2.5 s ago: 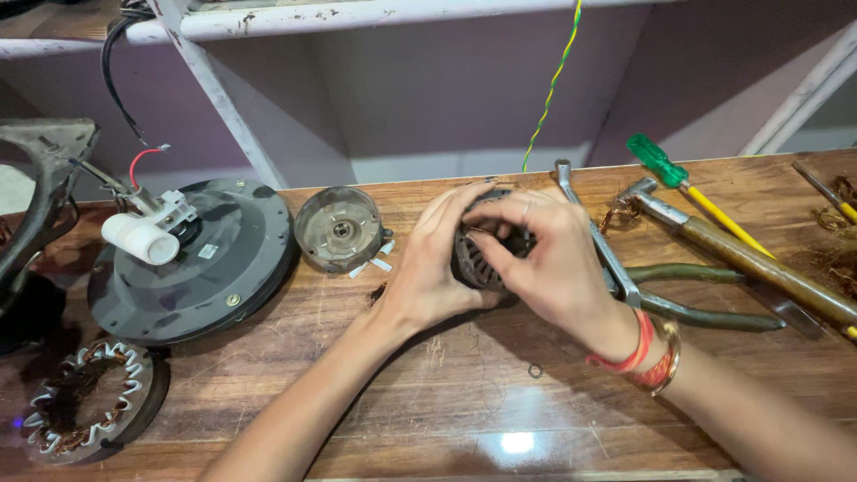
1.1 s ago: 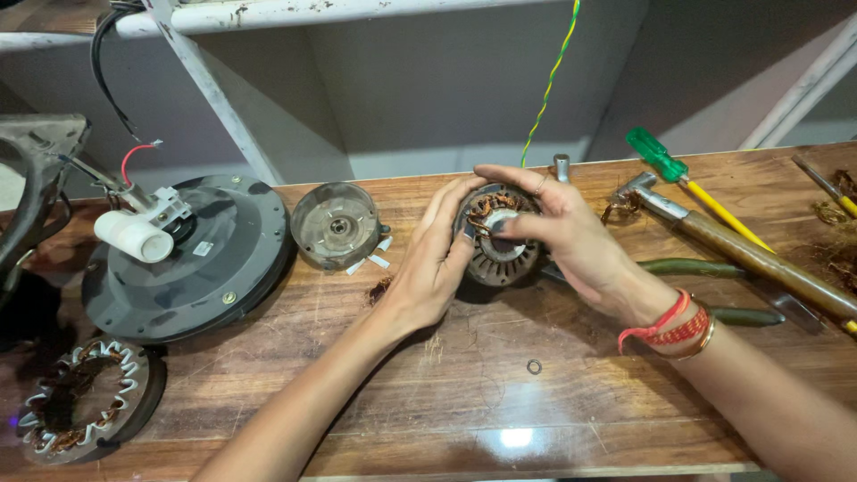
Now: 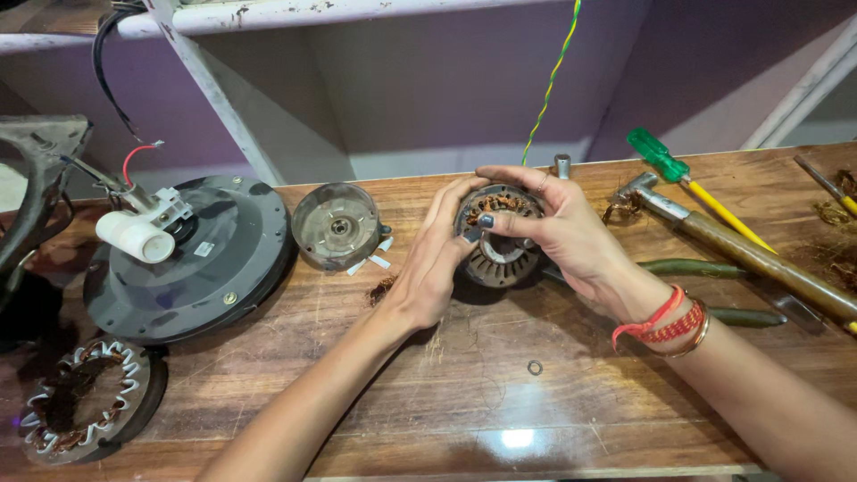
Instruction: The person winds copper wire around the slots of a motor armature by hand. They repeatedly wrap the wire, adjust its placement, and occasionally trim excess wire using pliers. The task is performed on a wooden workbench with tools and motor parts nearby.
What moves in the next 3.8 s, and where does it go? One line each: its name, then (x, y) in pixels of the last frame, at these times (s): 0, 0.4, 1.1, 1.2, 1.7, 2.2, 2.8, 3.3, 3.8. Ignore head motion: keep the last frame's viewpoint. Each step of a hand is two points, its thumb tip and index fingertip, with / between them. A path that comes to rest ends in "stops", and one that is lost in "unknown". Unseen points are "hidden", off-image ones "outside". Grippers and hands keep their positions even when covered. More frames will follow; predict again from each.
twisted copper wire bundle: (619, 209) (619, 209) (619, 209) (619, 209) (619, 209) (625, 191) (521, 199) (501, 192) (488, 199)
left hand: (467, 244)/(477, 179) (471, 257)/(481, 181) (466, 249)/(482, 178) (466, 249)/(482, 178) (461, 249)/(482, 177) (466, 225)/(465, 160) (487, 220)/(487, 189) (463, 204)/(474, 186) (479, 218)/(477, 178)
right hand: (490, 225)/(481, 177) (481, 223)/(477, 181) (491, 226)/(482, 180) (487, 224)/(481, 182) (600, 165)/(564, 127) (647, 171)/(627, 161) (515, 230)/(510, 161) (537, 201)/(523, 175) (522, 212)/(506, 181)

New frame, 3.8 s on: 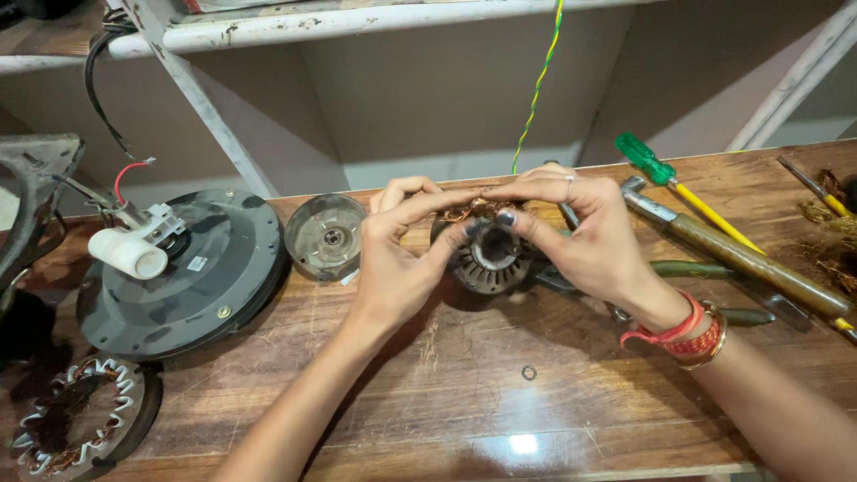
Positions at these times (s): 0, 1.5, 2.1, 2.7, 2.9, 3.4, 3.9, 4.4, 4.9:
twisted copper wire bundle: (474, 212) (498, 208) (497, 214) (488, 207) (490, 213) (482, 210) (469, 207) (470, 211) (475, 215)
left hand: (468, 229)/(466, 190) (474, 238)/(478, 206) (482, 249)/(487, 222) (468, 228)/(470, 205) (471, 228)/(477, 211) (471, 227)/(472, 207) (471, 222)/(473, 193) (465, 221)/(472, 202) (473, 228)/(474, 190)
right hand: (510, 222)/(493, 193) (510, 236)/(505, 216) (506, 240)/(513, 224) (524, 225)/(511, 176) (509, 223)/(502, 187) (519, 220)/(515, 197) (518, 213)/(515, 198) (509, 226)/(501, 210) (501, 237)/(497, 201)

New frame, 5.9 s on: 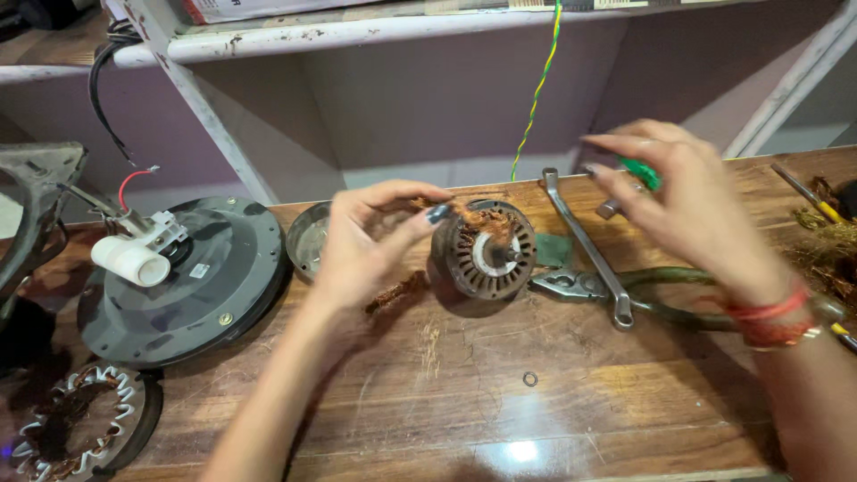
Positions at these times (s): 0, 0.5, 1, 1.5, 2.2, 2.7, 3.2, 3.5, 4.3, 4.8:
hammer with wooden handle: (710, 254) (713, 223) (541, 333) (543, 338) (539, 331) (625, 250) (707, 256) (692, 263) stops
twisted copper wire bundle: (471, 218) (427, 342) (439, 377) (439, 376) (441, 378) (435, 368) (424, 330) (444, 318) (494, 277) (436, 299)
twisted copper wire bundle: (396, 292) (396, 292) (396, 292) (396, 292) (396, 292) (396, 292) (396, 292) hidden hidden (370, 189)
left hand: (439, 219)/(449, 193) (393, 324)/(406, 305) (392, 324)/(422, 302) (386, 319)/(421, 304) (387, 324)/(422, 306) (387, 323)/(424, 306) (374, 309)/(409, 274) (415, 307)/(431, 258) (459, 359)/(482, 320) (384, 206)/(393, 179)
right hand: (589, 170)/(584, 139) (696, 242)/(701, 226) (538, 350)/(503, 306) (528, 348)/(494, 308) (532, 346)/(492, 308) (612, 258)/(610, 210) (670, 242)/(667, 211) (486, 326)/(475, 296) (498, 281)/(489, 258) (487, 306)/(470, 300)

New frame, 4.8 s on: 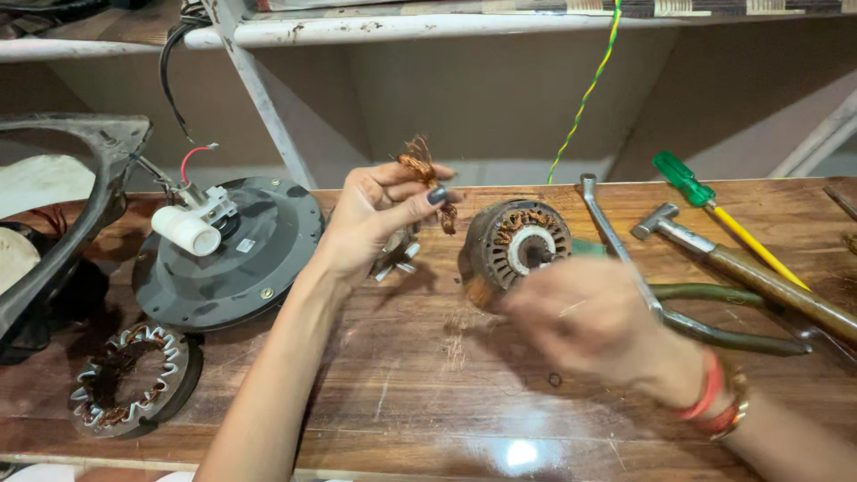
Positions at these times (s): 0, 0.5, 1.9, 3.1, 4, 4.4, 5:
twisted copper wire bundle: (482, 293) (489, 333) stops
twisted copper wire bundle: (431, 181) (488, 209) (533, 230) (543, 236) (543, 225) (534, 229) (647, 170)
left hand: (438, 199)/(448, 173) (506, 240)/(513, 211) (515, 243)/(510, 200) (528, 254)/(532, 227) (531, 252)/(531, 215) (518, 241)/(520, 227) (516, 246)/(514, 243)
right hand: (531, 306)/(515, 297) (539, 254)/(542, 226) (543, 262)/(543, 239) (550, 261)/(552, 248) (568, 238)/(560, 231) (553, 253)/(546, 237) (639, 184)/(637, 180)

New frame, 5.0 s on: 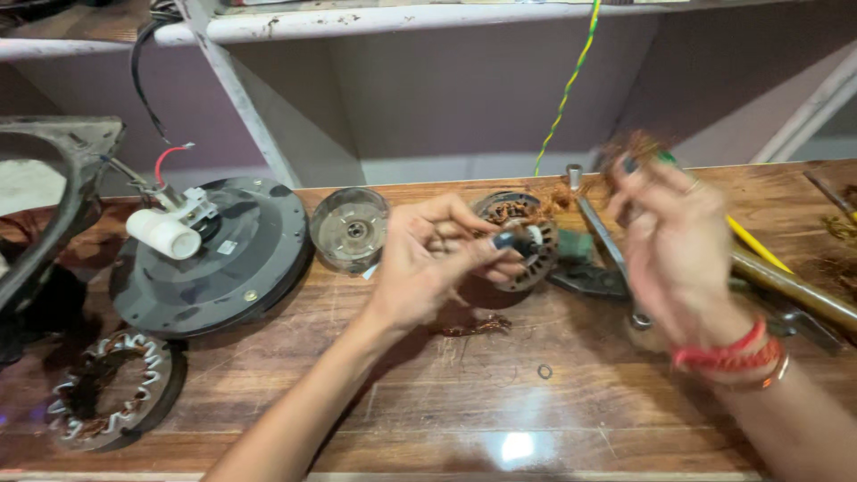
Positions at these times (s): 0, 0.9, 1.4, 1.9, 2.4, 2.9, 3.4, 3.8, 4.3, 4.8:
twisted copper wire bundle: (623, 158) (591, 205) (515, 232) (502, 230) (501, 227) (522, 231) (567, 139) (525, 228) (500, 239) (520, 235)
left hand: (496, 239)/(493, 237) (426, 252)/(413, 247) (480, 261)/(507, 220) (479, 248)/(484, 225) (484, 235)/(486, 263) (482, 242)/(493, 210) (383, 205)/(366, 204) (483, 255)/(510, 216) (489, 249)/(484, 274) (483, 251)/(488, 232)
right hand: (616, 172)/(614, 169) (605, 190)/(596, 176) (528, 256)/(514, 233) (530, 249)/(512, 218) (539, 244)/(529, 225) (542, 240)/(526, 230) (591, 175)/(586, 162) (533, 247)/(528, 231) (548, 243)/(526, 232) (543, 251)/(512, 218)

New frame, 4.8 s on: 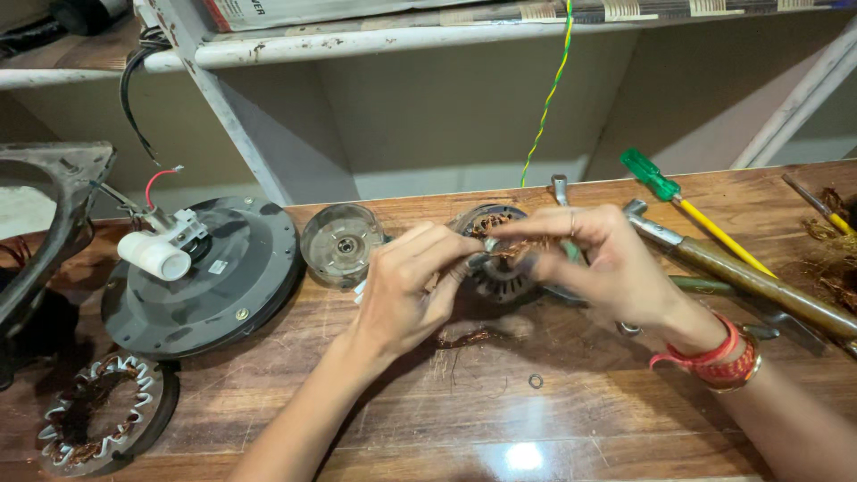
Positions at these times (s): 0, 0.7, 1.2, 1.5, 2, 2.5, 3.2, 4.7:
twisted copper wire bundle: (502, 248) (494, 243) (478, 251) (492, 245) (492, 252) (492, 252) (488, 245) (500, 250)
left hand: (467, 265)/(471, 245) (472, 263)/(468, 227) (468, 248)/(466, 279) (466, 264)/(464, 215) (457, 263)/(465, 241) (464, 257)/(464, 231) (465, 259)/(471, 266) (453, 264)/(463, 240)
right hand: (524, 263)/(494, 232) (524, 253)/(514, 238) (528, 252)/(507, 236) (522, 253)/(516, 241) (519, 259)/(508, 249) (531, 259)/(519, 249) (540, 245)/(517, 228) (534, 267)/(525, 271)

